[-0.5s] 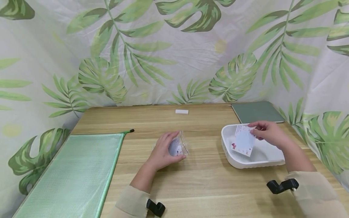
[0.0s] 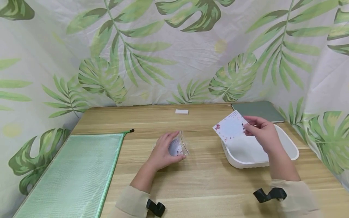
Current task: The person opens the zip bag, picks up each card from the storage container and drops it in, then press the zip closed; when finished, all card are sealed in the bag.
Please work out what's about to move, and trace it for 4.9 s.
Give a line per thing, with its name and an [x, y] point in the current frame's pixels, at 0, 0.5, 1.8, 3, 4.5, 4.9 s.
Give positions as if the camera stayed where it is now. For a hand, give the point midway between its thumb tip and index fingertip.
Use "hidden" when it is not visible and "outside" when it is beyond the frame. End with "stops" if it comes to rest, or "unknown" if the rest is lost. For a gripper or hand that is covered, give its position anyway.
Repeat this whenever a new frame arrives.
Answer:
small clear zip bag: [177, 146] [177, 146] [177, 146] [177, 141] [187, 151] [186, 151]
white patterned card: [231, 127] [204, 135] [185, 144] [176, 144] [187, 154] [187, 154]
left hand: [176, 143] [176, 143] [177, 143] [174, 137] [168, 134] [168, 134]
right hand: [235, 121] [211, 130] [187, 142] [181, 145] [178, 128] [171, 136]

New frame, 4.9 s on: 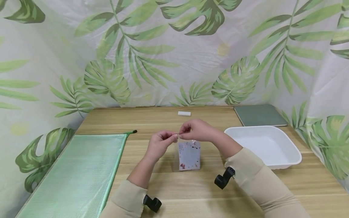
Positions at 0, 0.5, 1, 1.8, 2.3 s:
right hand: [174, 137] [176, 137] [183, 136] [193, 135] [190, 131]

